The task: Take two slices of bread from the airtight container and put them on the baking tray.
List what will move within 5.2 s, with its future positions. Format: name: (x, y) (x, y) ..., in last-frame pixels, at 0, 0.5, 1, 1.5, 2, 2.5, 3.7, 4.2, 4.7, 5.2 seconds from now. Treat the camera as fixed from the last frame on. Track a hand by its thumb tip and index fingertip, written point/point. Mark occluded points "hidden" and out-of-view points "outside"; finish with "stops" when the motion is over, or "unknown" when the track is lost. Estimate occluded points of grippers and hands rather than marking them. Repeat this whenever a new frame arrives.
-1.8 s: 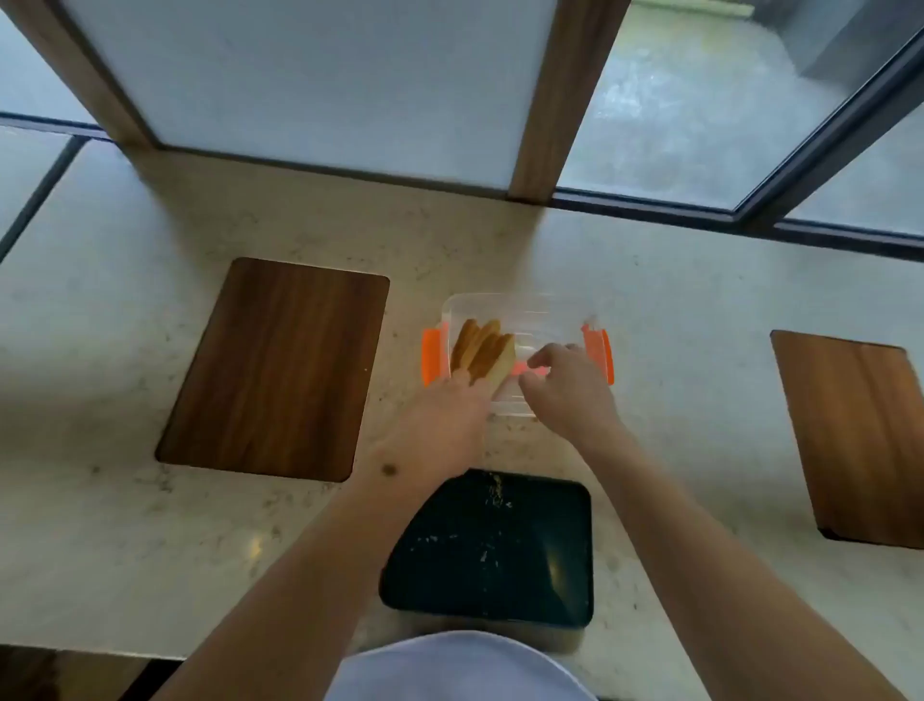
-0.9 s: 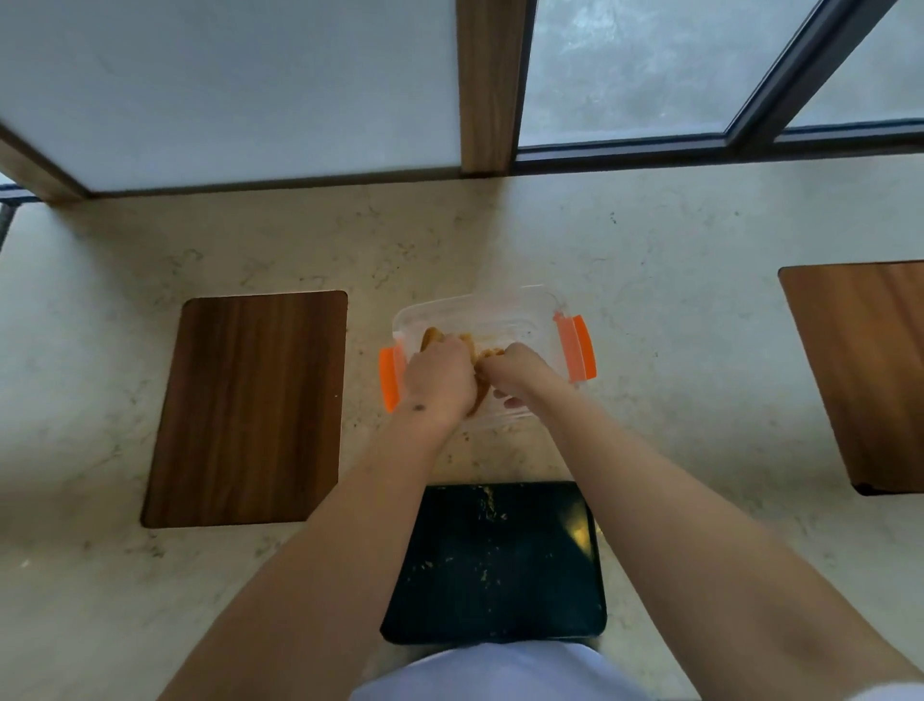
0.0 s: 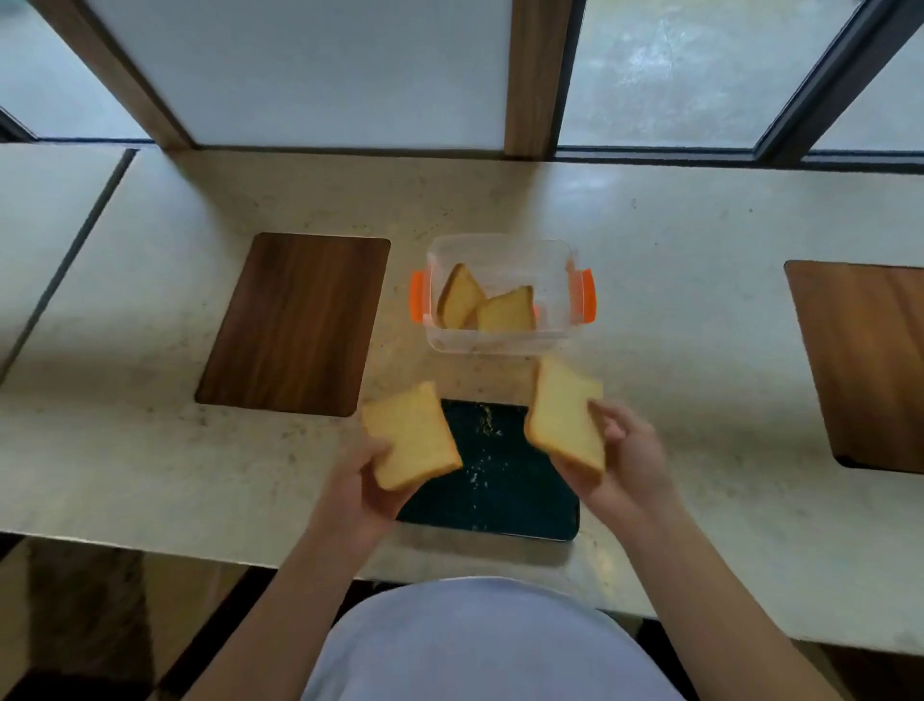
slice of bread: (564, 416) (507, 483) (435, 425) (425, 435) (430, 426) stops
slice of bread: (411, 435) (403, 494) (330, 476) (301, 490) (334, 491) (410, 468) (416, 491) stops
left hand: (397, 444)/(392, 417) (391, 490)/(386, 479) (319, 473)/(318, 463) (288, 490)/(293, 487) (322, 487)/(327, 480) (402, 479)/(411, 465) (388, 480)/(393, 464) (398, 470)/(401, 450) (405, 470)/(407, 447) (398, 473)/(397, 448)
right hand: (579, 405)/(560, 396) (525, 472)/(528, 468) (449, 438)/(452, 434) (432, 458)/(443, 462) (420, 479)/(423, 482) (426, 489)/(428, 478) (450, 477)/(461, 478) (447, 446)/(460, 456) (453, 458)/(458, 447) (456, 481)/(466, 463)

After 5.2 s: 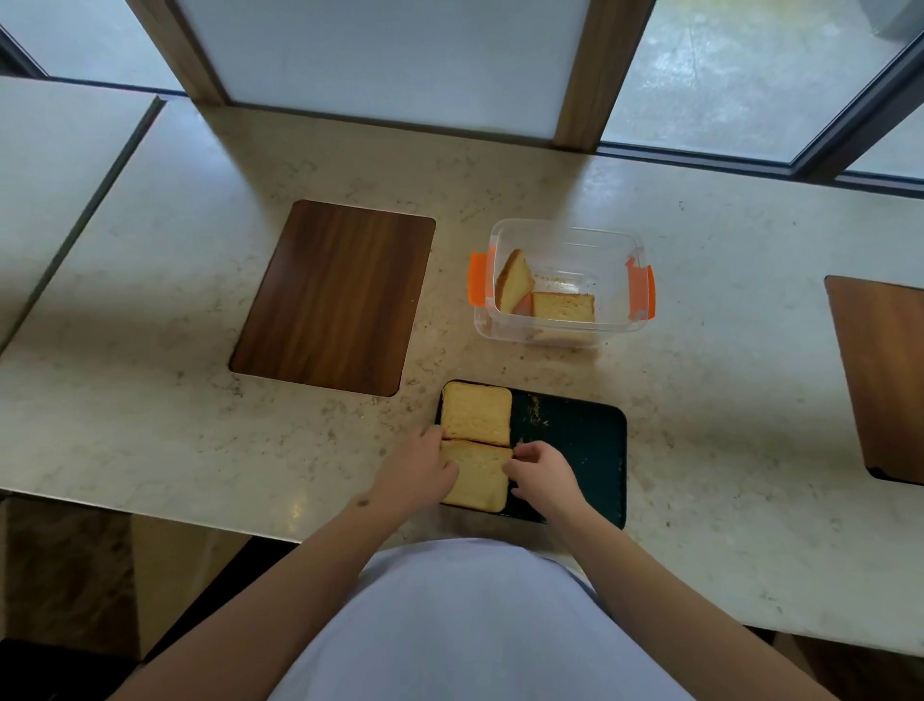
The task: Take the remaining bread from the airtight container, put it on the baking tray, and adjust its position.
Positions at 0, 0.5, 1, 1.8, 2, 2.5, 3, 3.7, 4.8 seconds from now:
slice of bread: (563, 314) (563, 314) (563, 314) (584, 291) (613, 253) (633, 423) (586, 466) (584, 442) (589, 433)
slice of bread: (513, 282) (513, 282) (522, 284) (538, 287) (525, 244) (443, 419) (463, 471) (467, 487) (553, 501)
left hand: (450, 457)/(445, 431) (509, 374)/(505, 365) (536, 271)/(507, 235) (554, 250)/(551, 255) (553, 197)/(544, 196) (430, 434)/(433, 424) (460, 508)/(454, 466) (459, 516)/(457, 470) (544, 500)/(554, 481)
right hand: (505, 468)/(512, 451) (537, 378)/(536, 371) (582, 301)/(573, 292) (593, 281)/(589, 279) (619, 251)/(619, 237) (643, 436)/(627, 414) (588, 470)/(589, 470) (578, 466)/(570, 466) (557, 492)/(557, 474)

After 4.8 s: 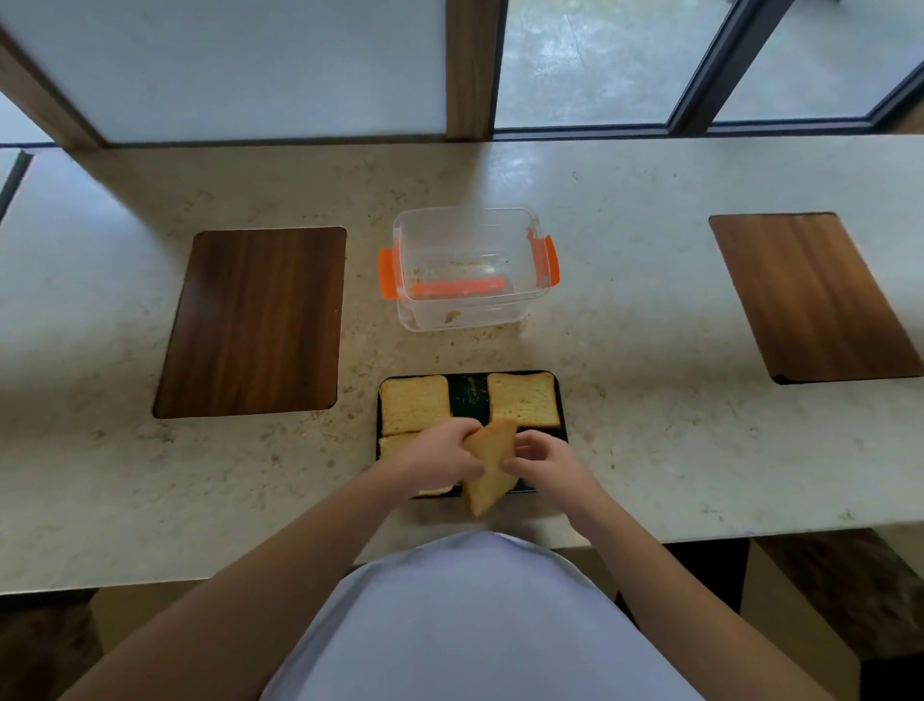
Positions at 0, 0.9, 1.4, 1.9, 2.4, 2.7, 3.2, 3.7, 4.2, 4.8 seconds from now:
slice of bread: (404, 455) (404, 455) (404, 455) (404, 455) (404, 455) (404, 455) (404, 455) (404, 455) (421, 464) (430, 463)
slice of bread: (489, 465) (531, 459) stops
left hand: (487, 469)/(494, 449) (503, 457)/(496, 452) (502, 458)/(486, 429) (445, 436)/(450, 435) (381, 419)/(378, 424) (389, 411)/(380, 417) (402, 405)/(405, 412) (394, 422)/(388, 424) (400, 436)/(396, 438) (402, 431)/(385, 421)
right hand: (499, 459)/(497, 443) (549, 456)/(560, 446) (547, 460)/(557, 449) (517, 434)/(520, 422) (453, 419)/(455, 405) (449, 412)/(452, 400) (462, 413)/(467, 402) (461, 421)/(465, 410) (451, 461)/(457, 448) (468, 442)/(479, 423)

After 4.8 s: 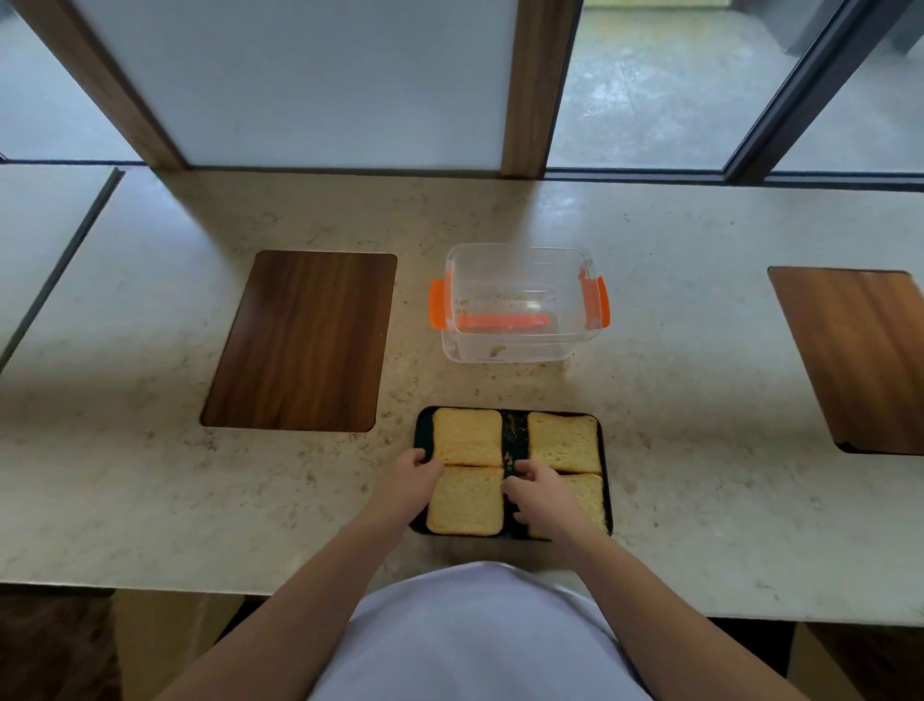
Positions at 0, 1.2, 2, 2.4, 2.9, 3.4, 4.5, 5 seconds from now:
slice of bread: (576, 503) (576, 503) (576, 503) (576, 503) (576, 503) (566, 502) (556, 501) (557, 503)
left hand: (439, 463)/(421, 450) (445, 448)/(440, 445) (489, 437)/(482, 423) (546, 455)/(541, 456) (540, 450)/(527, 454) (541, 494)/(536, 497) (534, 458)/(510, 448) (527, 462)/(512, 454)
right hand: (505, 482)/(516, 462) (485, 468)/(495, 457) (549, 450)/(556, 436) (578, 457)/(597, 442) (575, 452)/(589, 439) (580, 483)/(593, 471) (568, 458)/(579, 449) (568, 462)/(575, 456)

